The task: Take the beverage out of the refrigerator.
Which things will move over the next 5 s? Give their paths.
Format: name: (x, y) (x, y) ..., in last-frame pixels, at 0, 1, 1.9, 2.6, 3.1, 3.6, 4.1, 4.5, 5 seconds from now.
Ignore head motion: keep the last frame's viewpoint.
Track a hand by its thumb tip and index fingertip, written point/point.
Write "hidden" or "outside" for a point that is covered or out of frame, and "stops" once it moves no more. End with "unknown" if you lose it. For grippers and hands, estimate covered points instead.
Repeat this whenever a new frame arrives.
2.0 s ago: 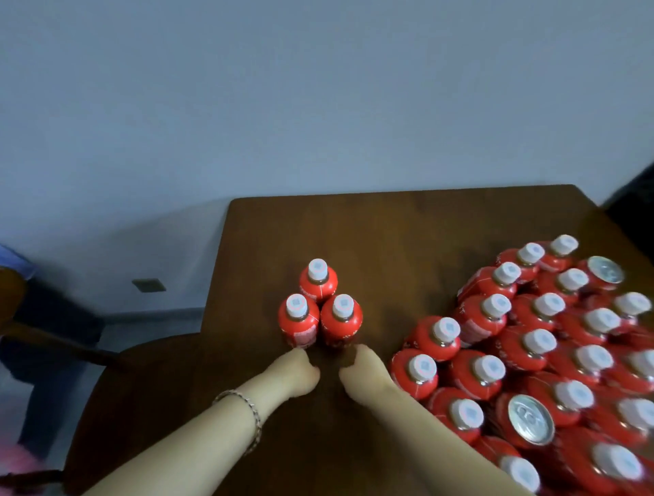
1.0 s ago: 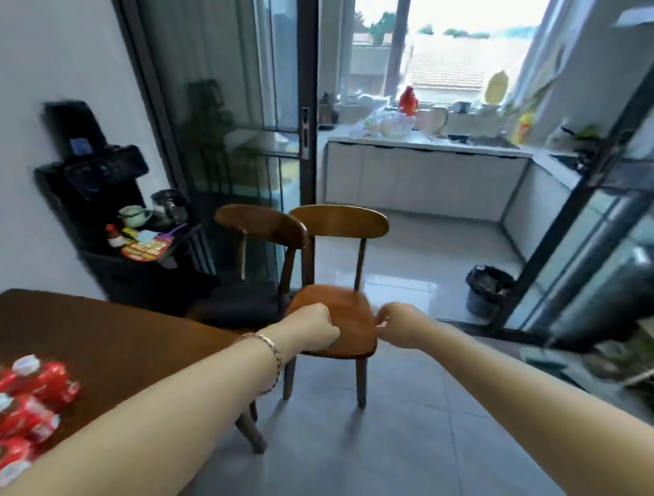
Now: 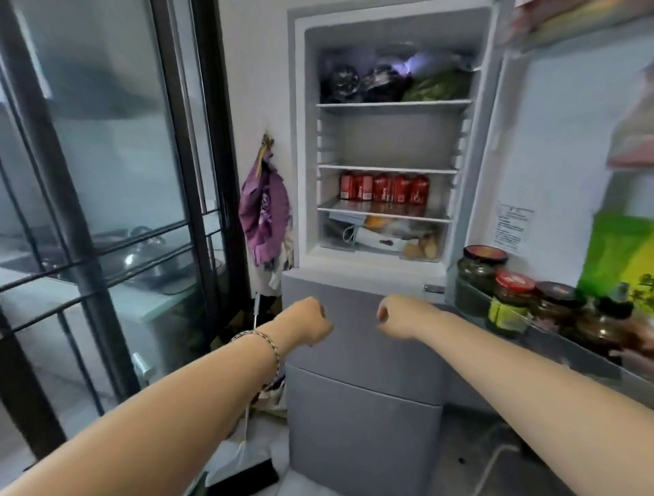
red juice bottle with white cap: (365, 187) (365, 187) (368, 188) (367, 187) (366, 188) (364, 185) (350, 179) stops
red juice bottle with white cap: (382, 188) (382, 188) (385, 187) (384, 187) (384, 188) (385, 191) (362, 191) stops
left hand: (325, 325)/(320, 337) (372, 200)/(363, 193) (371, 191)/(360, 189) (375, 190)/(358, 191) (373, 191)/(364, 190) (374, 197)/(371, 192) (372, 191)/(350, 174) (378, 191)/(358, 175) (376, 193)/(358, 175)
right hand: (378, 324)/(376, 321) (368, 201)/(377, 199) (375, 192)/(397, 183) (374, 192)/(396, 186) (374, 193)/(392, 187) (373, 200)/(387, 190) (368, 208)/(368, 197) (392, 198)/(417, 191) (394, 190)/(415, 188)

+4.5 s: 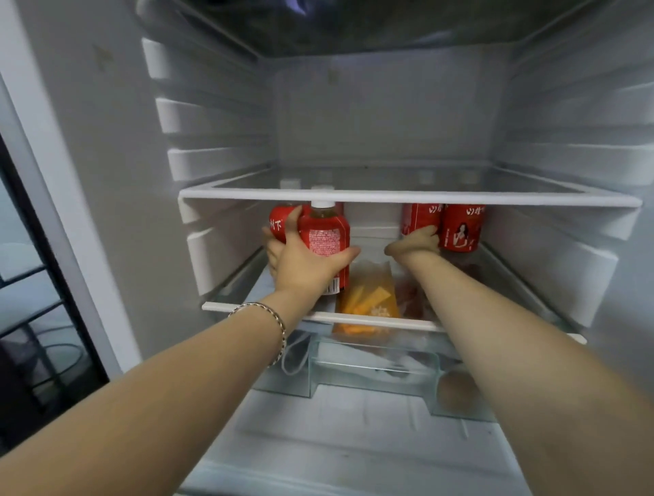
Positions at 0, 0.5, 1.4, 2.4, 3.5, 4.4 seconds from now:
red juice bottle with white cap: (287, 225) (290, 222) (313, 212) (305, 236) (217, 315) hidden
red juice bottle with white cap: (324, 245) (325, 244) (297, 257) (279, 290) (195, 360) hidden
red juice bottle with white cap: (421, 219) (413, 217) (350, 250) (348, 284) (282, 371) hidden
left hand: (360, 248)/(306, 204) (356, 251)/(306, 206) (327, 259)/(318, 237) (298, 293)/(302, 246) (233, 328)/(263, 328) unknown
right hand: (387, 246)/(437, 227) (387, 225)/(429, 217) (331, 263)/(337, 242) (321, 282)/(332, 252) (252, 342)/(273, 321) unknown

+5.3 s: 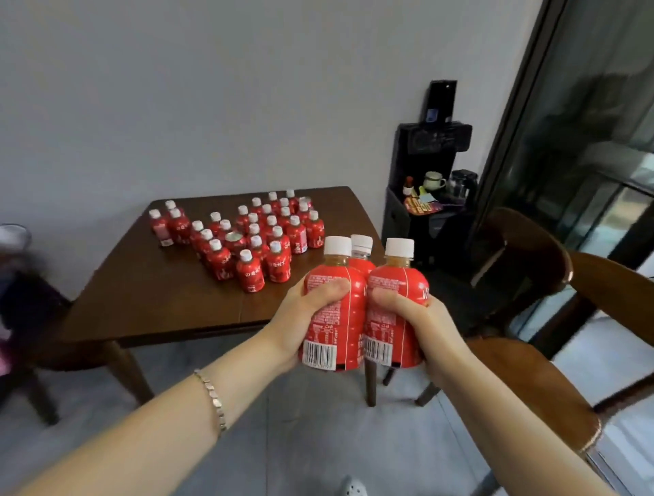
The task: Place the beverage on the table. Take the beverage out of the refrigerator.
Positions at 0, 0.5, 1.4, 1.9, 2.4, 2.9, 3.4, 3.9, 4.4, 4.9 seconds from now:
red juice bottle with white cap: (361, 268) (308, 209) (320, 232) (314, 233) (314, 233) hidden hidden hidden hidden hidden
red juice bottle with white cap: (333, 312) (294, 226) (309, 245) (302, 248) (302, 248) hidden hidden hidden hidden hidden
red juice bottle with white cap: (395, 311) (327, 232) (332, 249) (325, 251) (325, 251) hidden hidden hidden hidden hidden
left hand: (358, 298)/(352, 279) (306, 214)/(304, 216) (321, 249)/(307, 238) (310, 264)/(304, 271) (364, 252)/(361, 258) outside unknown
right hand: (373, 298)/(378, 278) (309, 232)/(318, 225) (321, 255)/(329, 246) (322, 265)/(335, 263) (368, 266)/(379, 269) outside unknown

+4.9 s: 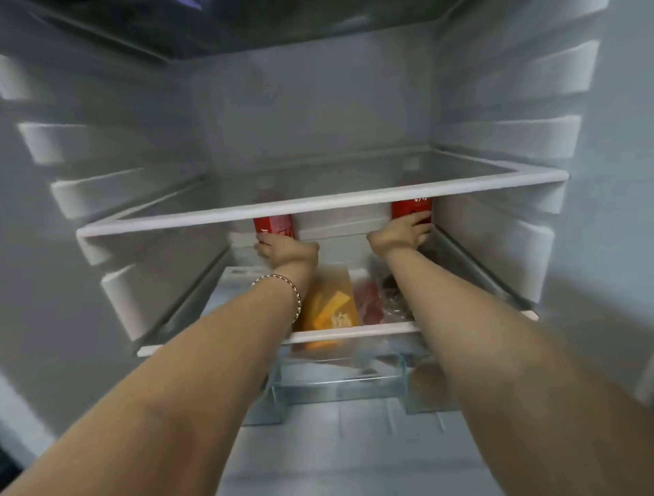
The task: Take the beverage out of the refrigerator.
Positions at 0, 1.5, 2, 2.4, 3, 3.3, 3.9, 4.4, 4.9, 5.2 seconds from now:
red juice bottle with white cap: (274, 227) (259, 281) (194, 346) outside hidden hidden hidden hidden hidden hidden
red juice bottle with white cap: (412, 212) (326, 274) (300, 332) outside hidden hidden hidden hidden hidden hidden
left hand: (313, 242)/(258, 234) (307, 303)/(267, 263) (259, 268)/(228, 287) (228, 407)/(240, 376) unknown
right hand: (377, 230)/(432, 218) (282, 319)/(323, 275) (259, 328)/(305, 265) outside/(249, 417) unknown

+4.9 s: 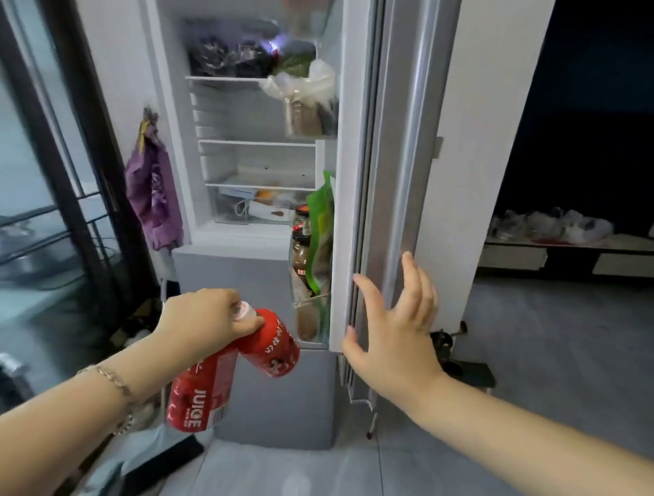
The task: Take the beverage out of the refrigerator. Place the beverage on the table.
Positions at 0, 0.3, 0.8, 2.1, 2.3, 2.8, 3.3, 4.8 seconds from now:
red juice bottle with white cap: (201, 387) (79, 394) outside outside outside hidden hidden hidden
red juice bottle with white cap: (268, 342) (160, 340) (54, 308) (36, 249) outside hidden hidden hidden
gray refrigerator door: (368, 184) (281, 183) (223, 155) (141, 144) hidden hidden hidden hidden
left hand: (269, 310)/(239, 307) (157, 306)/(117, 311) (48, 276)/(12, 281) (28, 222)/outside outside unknown
right hand: (348, 326)/(359, 274) (232, 278)/(227, 257) (113, 230)/(122, 215) (27, 261)/outside outside unknown

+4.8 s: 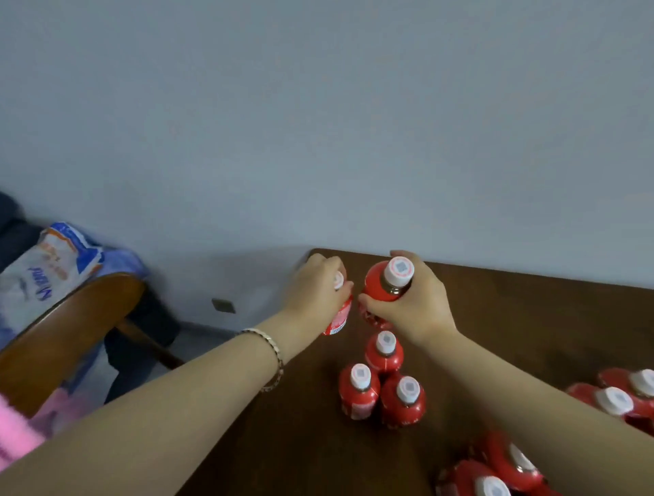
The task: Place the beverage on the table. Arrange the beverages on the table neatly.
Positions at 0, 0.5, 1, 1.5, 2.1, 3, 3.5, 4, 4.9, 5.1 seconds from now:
red juice bottle with white cap: (384, 354) (384, 354) (384, 354) (374, 342) (350, 337) (344, 327) stops
red juice bottle with white cap: (359, 391) (359, 391) (359, 391) (359, 391) (317, 339) (312, 317) stops
red juice bottle with white cap: (403, 401) (403, 401) (403, 401) (403, 401) (403, 401) (403, 401) (400, 392) (310, 376) (305, 351) (306, 351)
red juice bottle with white cap: (508, 460) (508, 460) (508, 460) (508, 460) (508, 460) (508, 460) (488, 439) (351, 387) (340, 366) (343, 368)
red juice bottle with white cap: (336, 307) (326, 294) (323, 295) (320, 288) stops
red juice bottle with white cap: (386, 289) (353, 291) (348, 296) stops
left hand: (350, 280)/(339, 278) (338, 273)/(336, 263) (328, 270)/(325, 277) (350, 316)/(342, 300) (324, 330)/(317, 317) (326, 295)/(293, 283) (415, 396)/(416, 383) (319, 372)/(319, 360) (319, 374)/(294, 328) (354, 400)/(347, 353)
right hand: (359, 301)/(382, 258) (337, 293)/(356, 276) (345, 274)/(359, 284) (365, 331)/(378, 310) (340, 322)/(360, 317) (333, 334)/(352, 330) (491, 447)/(510, 431) (352, 376)/(365, 365) (335, 393)/(370, 351) (391, 410)/(388, 378)

